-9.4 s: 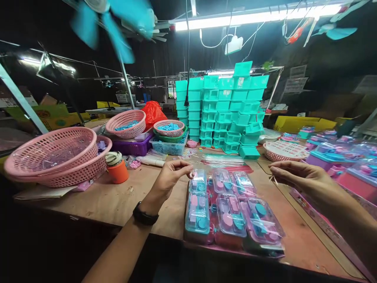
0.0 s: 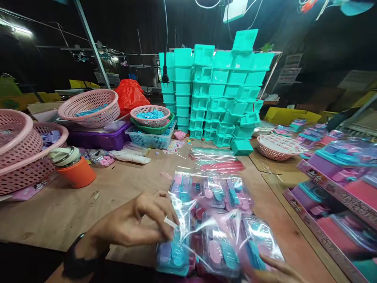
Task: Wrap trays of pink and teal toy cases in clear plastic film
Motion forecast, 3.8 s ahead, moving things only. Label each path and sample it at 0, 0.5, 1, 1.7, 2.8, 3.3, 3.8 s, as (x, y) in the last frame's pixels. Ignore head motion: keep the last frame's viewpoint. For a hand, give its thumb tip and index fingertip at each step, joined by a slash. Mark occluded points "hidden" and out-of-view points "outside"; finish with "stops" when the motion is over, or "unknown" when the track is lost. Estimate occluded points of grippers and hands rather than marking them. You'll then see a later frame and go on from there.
tray of pink and teal toy cases: (215, 232) (216, 227) (216, 222) stops
clear plastic film bag: (209, 232) (213, 220) (215, 212) stops

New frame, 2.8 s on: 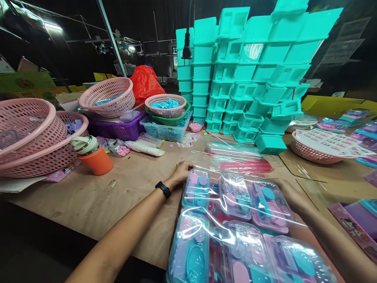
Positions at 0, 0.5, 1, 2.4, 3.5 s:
clear plastic film bag: (239, 220) (240, 221) (238, 219) (241, 225) (243, 247)

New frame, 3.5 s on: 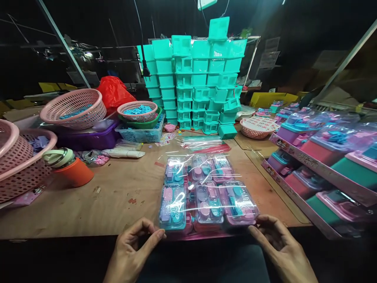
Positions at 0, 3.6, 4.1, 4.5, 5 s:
right hand: (251, 228)/(256, 222) (250, 242)/(252, 247) (254, 246)/(255, 253) unknown

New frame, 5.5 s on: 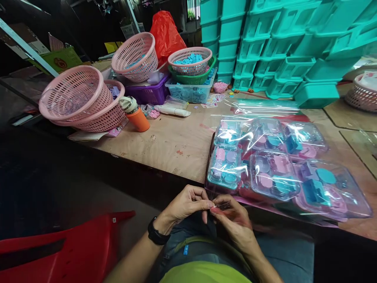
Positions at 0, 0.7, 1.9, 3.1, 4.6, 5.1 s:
clear plastic film bag: (272, 167) (272, 167) (271, 167) (270, 168) (266, 165) (264, 166)
red adhesive backing strip: hidden hidden (233, 220) (239, 226) outside outside
left hand: (218, 204)/(209, 210) (217, 206)/(205, 211) (219, 199)/(218, 205) (215, 195)/(213, 205) (214, 197)/(211, 205) (219, 199)/(214, 205)
right hand: (210, 208)/(211, 207) (212, 212)/(214, 209) (217, 213)/(217, 220) (217, 218)/(214, 218) outside outside/(331, 237)

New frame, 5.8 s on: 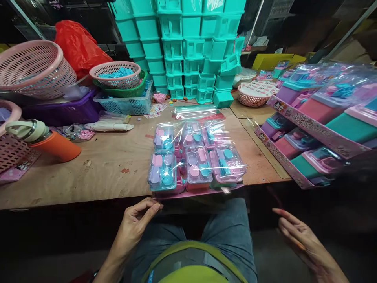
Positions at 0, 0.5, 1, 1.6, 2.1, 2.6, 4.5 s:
right hand: (275, 221)/(269, 215) (239, 203)/(239, 187) (239, 203)/(239, 208) (235, 196)/(235, 197) (234, 194)/(234, 194) (233, 194)/(233, 194) (230, 121)/(217, 136)

